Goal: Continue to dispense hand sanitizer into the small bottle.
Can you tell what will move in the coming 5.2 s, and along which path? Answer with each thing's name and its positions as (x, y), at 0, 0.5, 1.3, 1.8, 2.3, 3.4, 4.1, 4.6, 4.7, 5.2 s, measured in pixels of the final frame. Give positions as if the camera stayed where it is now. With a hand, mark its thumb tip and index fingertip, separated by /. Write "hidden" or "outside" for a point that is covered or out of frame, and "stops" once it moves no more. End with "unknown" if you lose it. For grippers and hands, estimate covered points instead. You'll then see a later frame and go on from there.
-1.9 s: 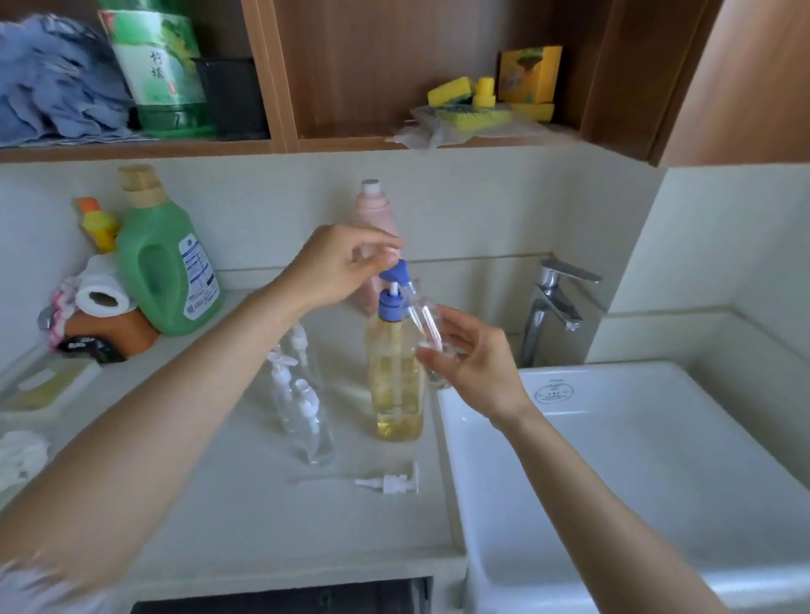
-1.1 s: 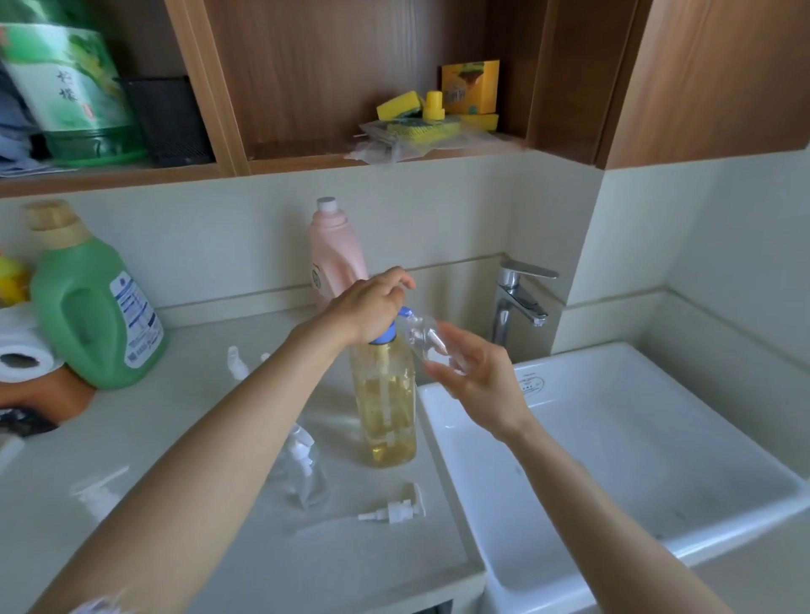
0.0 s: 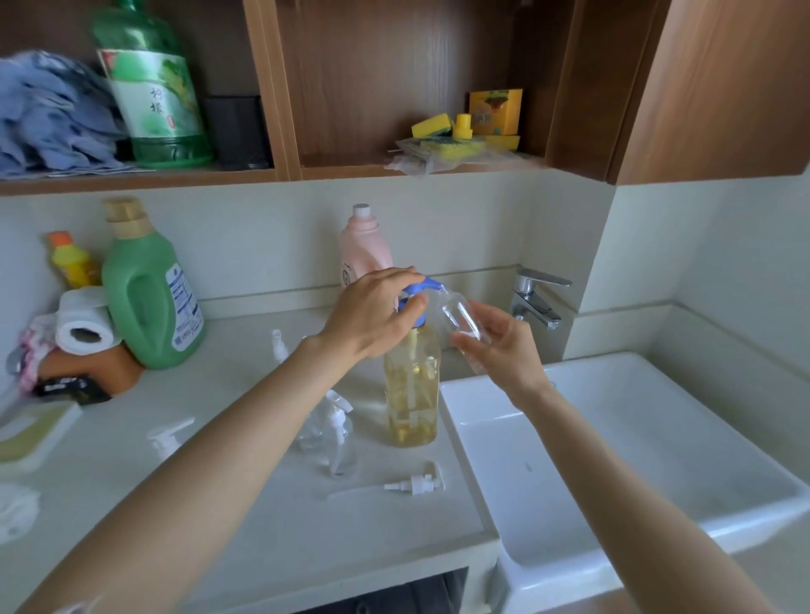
small clear plastic bottle: (463, 324) (464, 329) (461, 333) (455, 340) (454, 333) (456, 345) (455, 339) (452, 338) (449, 336) (455, 347)
left hand: (422, 292)/(424, 275) (421, 306)/(422, 288) (426, 312)/(422, 294) (415, 305)/(424, 287) (419, 292)/(429, 287) (418, 313)/(422, 302) (416, 286)/(429, 287) (419, 286)/(429, 286) (421, 282)/(432, 285) (413, 304)/(424, 297)
right hand: (451, 336)/(455, 307) (448, 344)/(459, 313) (444, 345)/(453, 316) (435, 346)/(451, 318) (432, 337)/(444, 308) (435, 344)/(445, 321) (435, 332)/(445, 313) (430, 330)/(442, 310) (427, 326)/(440, 307) (430, 332)/(443, 315)

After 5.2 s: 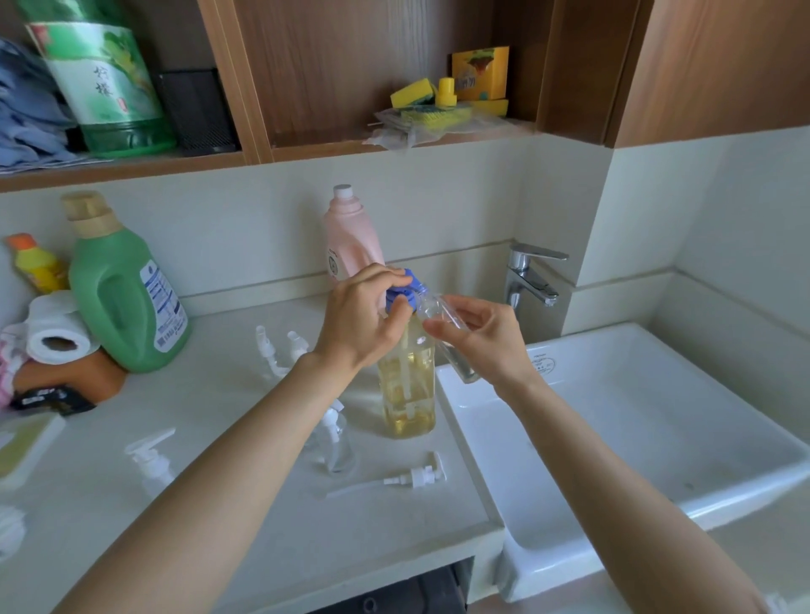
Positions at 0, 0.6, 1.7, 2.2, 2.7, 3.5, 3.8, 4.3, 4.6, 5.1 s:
small clear plastic bottle: (448, 334) (444, 323) (450, 316) (449, 310) (446, 303) (453, 322) (453, 327) (454, 335) (449, 328) (454, 326)
left hand: (401, 292)/(413, 284) (395, 269)/(411, 275) (408, 296)/(416, 282) (402, 293)/(409, 270) (409, 283)/(413, 269) (404, 282)/(411, 270) (401, 283)/(409, 267) (403, 290)/(409, 278) (405, 279)/(411, 266) (410, 290)/(416, 278)
right hand: (420, 321)/(434, 301) (422, 313)/(439, 291) (427, 314)/(440, 290) (428, 308)/(442, 278) (429, 306)/(439, 282) (430, 311)/(434, 290) (430, 303)/(428, 290) (440, 308)/(424, 296) (437, 303)/(425, 287) (428, 302)/(437, 283)

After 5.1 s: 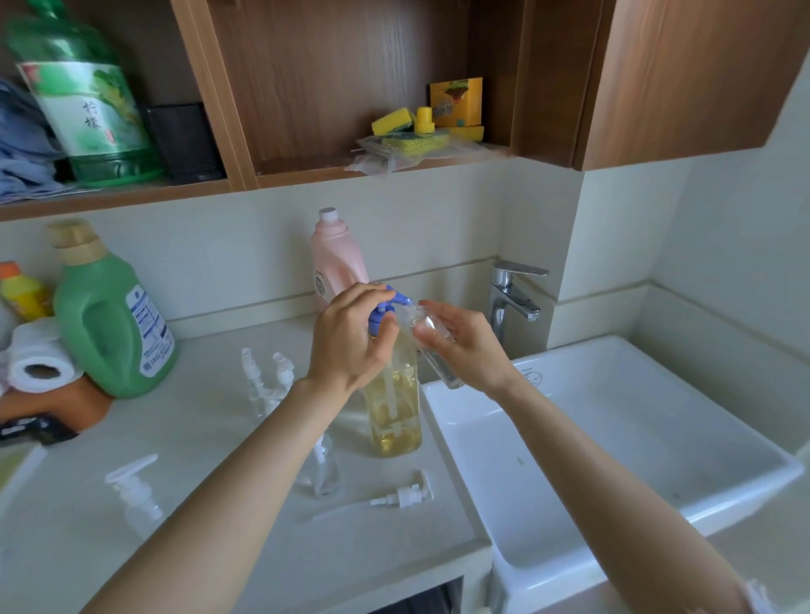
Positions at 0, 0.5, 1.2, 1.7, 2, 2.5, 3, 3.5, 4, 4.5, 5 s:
small clear plastic bottle: (434, 343) (431, 333) (431, 331) (428, 331) (425, 323) (425, 331) (427, 331) (431, 337) (466, 322) (458, 316) (439, 336)
large sanitizer bottle with blue pump: (392, 385) (389, 379) (380, 380) (375, 388) (374, 382) (379, 387) (383, 382) (388, 392) (384, 379) (384, 379) (381, 388)
left hand: (389, 310)/(396, 298) (382, 308)/(393, 295) (380, 293)/(401, 289) (381, 302)/(401, 298) (376, 292)/(396, 290) (380, 310)/(398, 303) (382, 290)/(396, 286) (383, 313)/(396, 300) (478, 380)/(471, 347) (475, 369)/(442, 339) (376, 305)/(381, 272)
right hand: (407, 321)/(417, 301) (410, 320)/(422, 293) (405, 324)/(421, 289) (404, 330)/(417, 296) (401, 327)/(419, 290) (402, 337)/(419, 305) (399, 327)/(417, 285) (403, 337)/(416, 300) (471, 300)/(457, 278) (442, 327)/(453, 287) (415, 338)/(433, 297)

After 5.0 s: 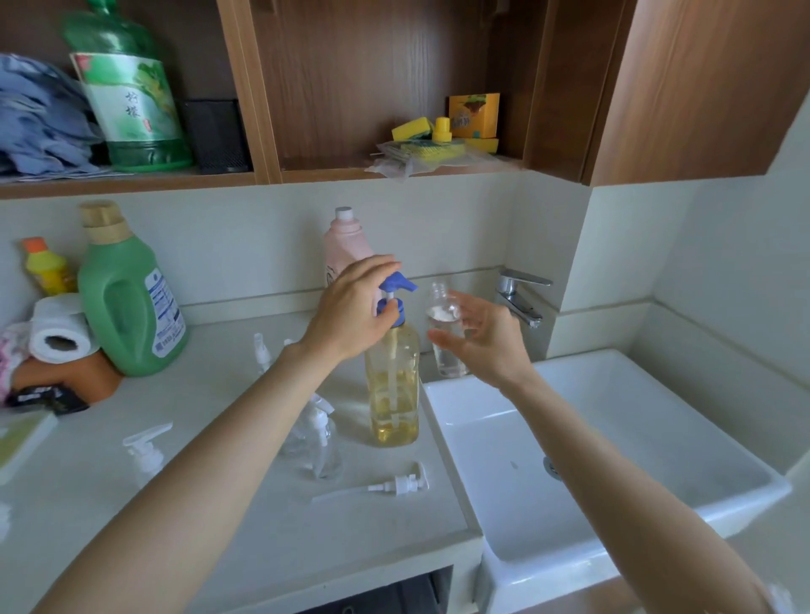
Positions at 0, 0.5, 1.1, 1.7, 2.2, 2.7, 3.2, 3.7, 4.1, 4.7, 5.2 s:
small clear plastic bottle: (445, 332) (433, 332) (435, 337) (433, 327) (434, 336) (431, 334) (426, 331) (428, 339) (434, 336) (432, 341) (434, 330)
left hand: (388, 298)/(395, 268) (384, 297)/(401, 278) (392, 309)/(403, 293) (392, 291)/(404, 283) (394, 302)/(405, 294) (391, 299)/(408, 296) (395, 279)/(400, 288) (391, 299)/(397, 301) (404, 282)/(407, 281) (402, 309)/(401, 294) (402, 293)/(405, 285)
right hand: (423, 332)/(442, 295) (412, 330)/(427, 295) (416, 339)/(426, 303) (411, 328)/(430, 291) (412, 338)/(428, 302) (409, 336)/(428, 304) (406, 333)/(424, 298) (402, 342)/(423, 309) (410, 335)/(432, 301) (409, 338)/(423, 304) (408, 330)/(427, 296)

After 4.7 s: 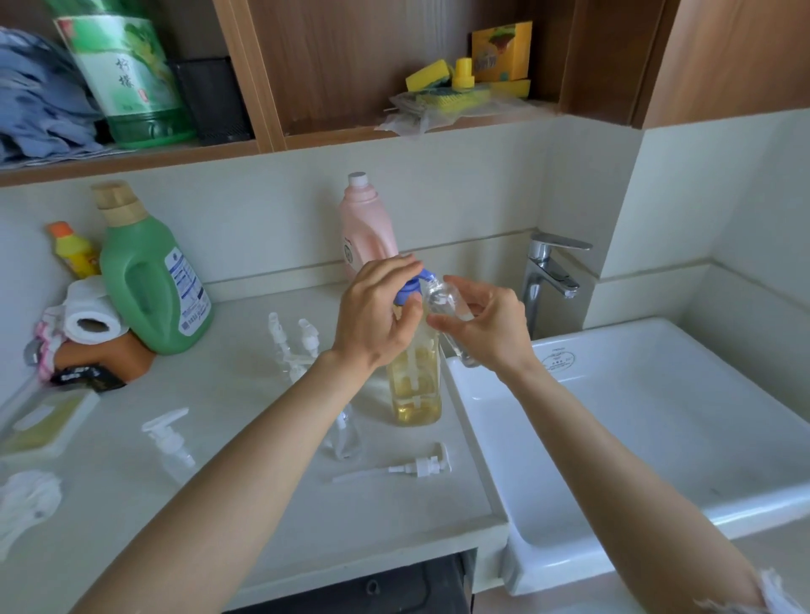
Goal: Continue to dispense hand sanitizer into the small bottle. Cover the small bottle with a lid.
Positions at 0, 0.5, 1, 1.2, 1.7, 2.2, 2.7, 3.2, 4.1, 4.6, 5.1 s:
small clear plastic bottle: (452, 319) (454, 307) (454, 309) (454, 298) (452, 310) (449, 302) (450, 311) (482, 361) (560, 326) (592, 324) (576, 334)
white pump lid with tube: (423, 467) (423, 467) (423, 467) (423, 467) (423, 467) (423, 467) (423, 467) (423, 467) (487, 233) (546, 183) (533, 192)
large sanitizer bottle with blue pump: (414, 357) (413, 358) (415, 363) (413, 358) (415, 358) (411, 350) (413, 353) (432, 347) stops
left hand: (415, 286)/(417, 268) (414, 270)/(419, 259) (410, 289)/(421, 269) (412, 267)/(424, 257) (406, 296)/(421, 267) (398, 275)/(421, 252) (403, 292)/(421, 264) (409, 365)/(417, 333) (486, 239)/(491, 225) (543, 186)/(545, 171) (533, 199)/(532, 183)
right hand: (426, 316)/(442, 279) (424, 308)/(446, 269) (428, 313)/(448, 274) (424, 302)/(446, 265) (427, 308)/(446, 276) (421, 300)/(442, 265) (420, 307)/(444, 274) (457, 358)/(478, 324) (543, 324)/(547, 289) (563, 326)/(580, 282) (551, 336)/(557, 294)

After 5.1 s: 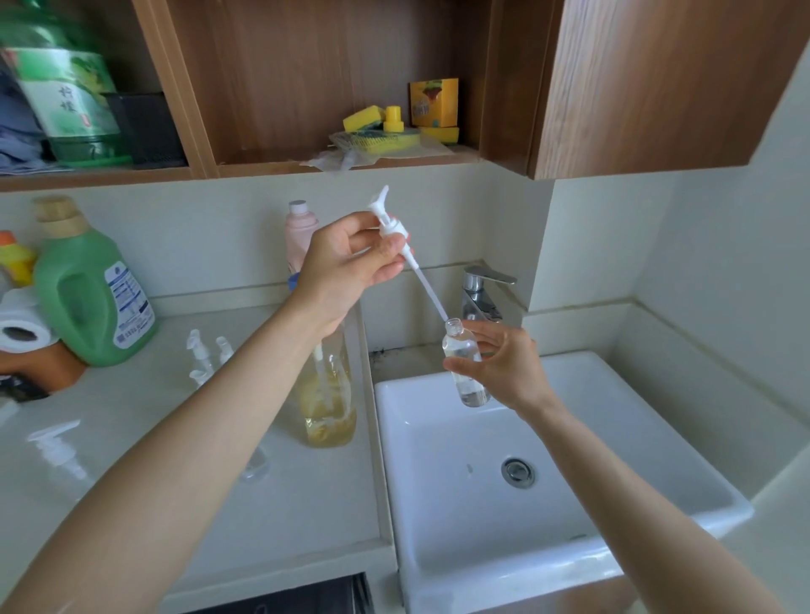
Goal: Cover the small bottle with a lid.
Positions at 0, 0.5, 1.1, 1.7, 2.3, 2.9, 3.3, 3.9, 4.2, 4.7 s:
small clear plastic bottle: (466, 363) (447, 374) (408, 393) (339, 439) (338, 451) (327, 475) (323, 477) (316, 481) (311, 486) (313, 491)
white pump lid with tube: (395, 233) (392, 248) (384, 325) (328, 387) (332, 404) (325, 423) (322, 425) (320, 430) (313, 438) (316, 453)
left hand: (401, 239)/(400, 224) (399, 252)/(398, 238) (389, 340)/(393, 321) (349, 407)/(336, 355) (341, 415)/(319, 361) (341, 433)/(319, 391) (335, 442)/(323, 394) (324, 444)/(318, 428) (330, 456)/(317, 444) (304, 470)/(309, 429)
right hand: (441, 364)/(453, 325) (425, 379)/(432, 338) (389, 399)/(393, 356) (318, 439)/(338, 369) (316, 450)/(344, 372) (310, 474)/(337, 391) (305, 476)/(330, 398) (302, 480)/(324, 402) (301, 485)/(321, 403) (339, 473)/(331, 418)

